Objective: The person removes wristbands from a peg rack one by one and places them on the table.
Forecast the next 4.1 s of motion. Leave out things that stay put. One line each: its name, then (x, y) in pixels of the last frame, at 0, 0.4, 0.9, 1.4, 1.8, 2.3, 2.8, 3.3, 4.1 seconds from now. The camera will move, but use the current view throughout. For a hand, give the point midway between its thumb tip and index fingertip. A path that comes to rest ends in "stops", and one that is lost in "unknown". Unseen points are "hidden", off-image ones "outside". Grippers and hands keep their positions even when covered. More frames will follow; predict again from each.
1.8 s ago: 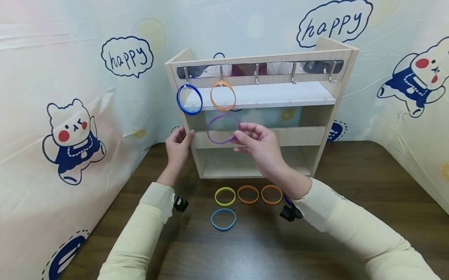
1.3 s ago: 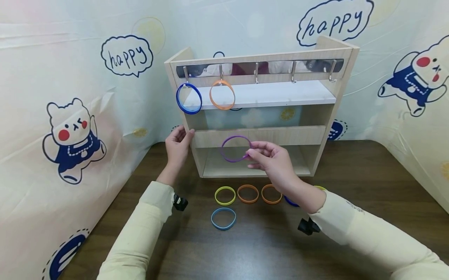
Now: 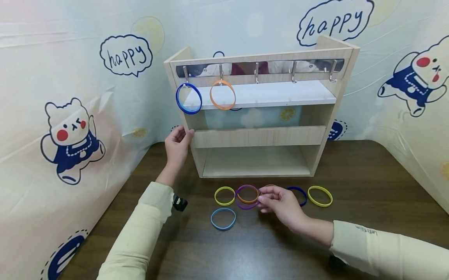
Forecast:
purple wristband: (247, 197) (250, 206) (250, 213) (250, 216) stops
right hand: (252, 197) (255, 204) (254, 210) (254, 214) (254, 215) (254, 215) (253, 192) (253, 152) (237, 110)

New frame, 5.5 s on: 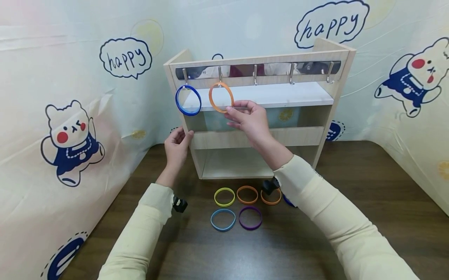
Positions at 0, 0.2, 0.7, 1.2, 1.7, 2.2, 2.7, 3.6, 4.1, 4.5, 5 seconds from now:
orange wristband: (221, 97) (221, 97) (221, 97) (222, 92) (229, 107) (240, 127) (249, 152) (267, 185) (277, 200) (278, 210) (278, 218)
right hand: (223, 105) (223, 104) (223, 100) (225, 98) (234, 109) (245, 127) (255, 149) (271, 182) (282, 198) (282, 208) (282, 214)

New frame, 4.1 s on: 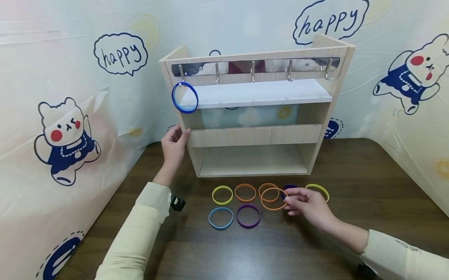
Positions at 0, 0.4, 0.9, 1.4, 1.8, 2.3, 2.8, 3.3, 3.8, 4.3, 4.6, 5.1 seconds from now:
orange wristband: (274, 198) (276, 208) (276, 216) stops
right hand: (279, 197) (280, 206) (279, 213) (278, 215) (277, 214) (278, 210) (271, 187) (245, 157) (223, 132) (201, 110) (191, 108) (186, 107)

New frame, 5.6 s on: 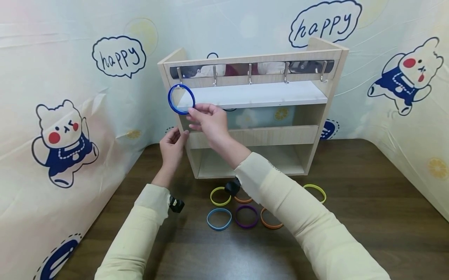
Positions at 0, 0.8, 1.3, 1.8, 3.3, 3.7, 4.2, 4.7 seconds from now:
dark blue wristband: (181, 99) (180, 95) (187, 104) (214, 129) (272, 173) (286, 183) (300, 197) (304, 210)
right hand: (184, 107) (184, 100) (193, 108) (219, 129) (277, 172) (291, 181) (306, 196) (311, 207)

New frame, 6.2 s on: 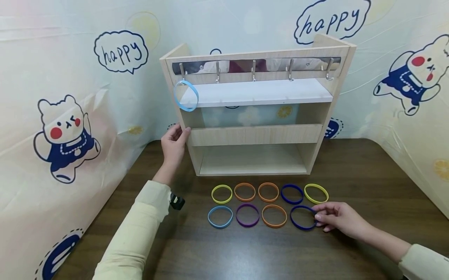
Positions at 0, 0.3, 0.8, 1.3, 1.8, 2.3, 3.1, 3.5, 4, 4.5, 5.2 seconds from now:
right hand: (308, 214) (308, 214) (309, 214) (303, 198) (280, 176) (253, 148) (214, 114) (200, 107) (189, 104) (185, 106) (183, 103)

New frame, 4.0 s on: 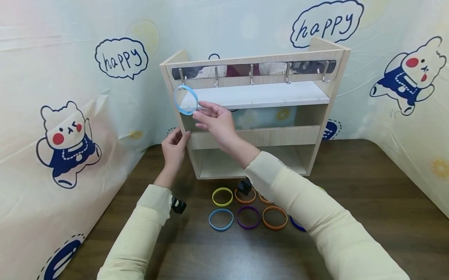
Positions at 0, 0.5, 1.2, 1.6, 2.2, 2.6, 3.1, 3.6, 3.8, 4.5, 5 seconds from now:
light blue wristband: (186, 100) (183, 102) (183, 102) (184, 101) (184, 98) (190, 102) (210, 117) (235, 134) (246, 140) (274, 157) (293, 168)
right hand: (189, 108) (185, 110) (183, 107) (187, 104) (188, 99) (195, 104) (216, 116) (240, 132) (250, 138) (279, 154) (298, 166)

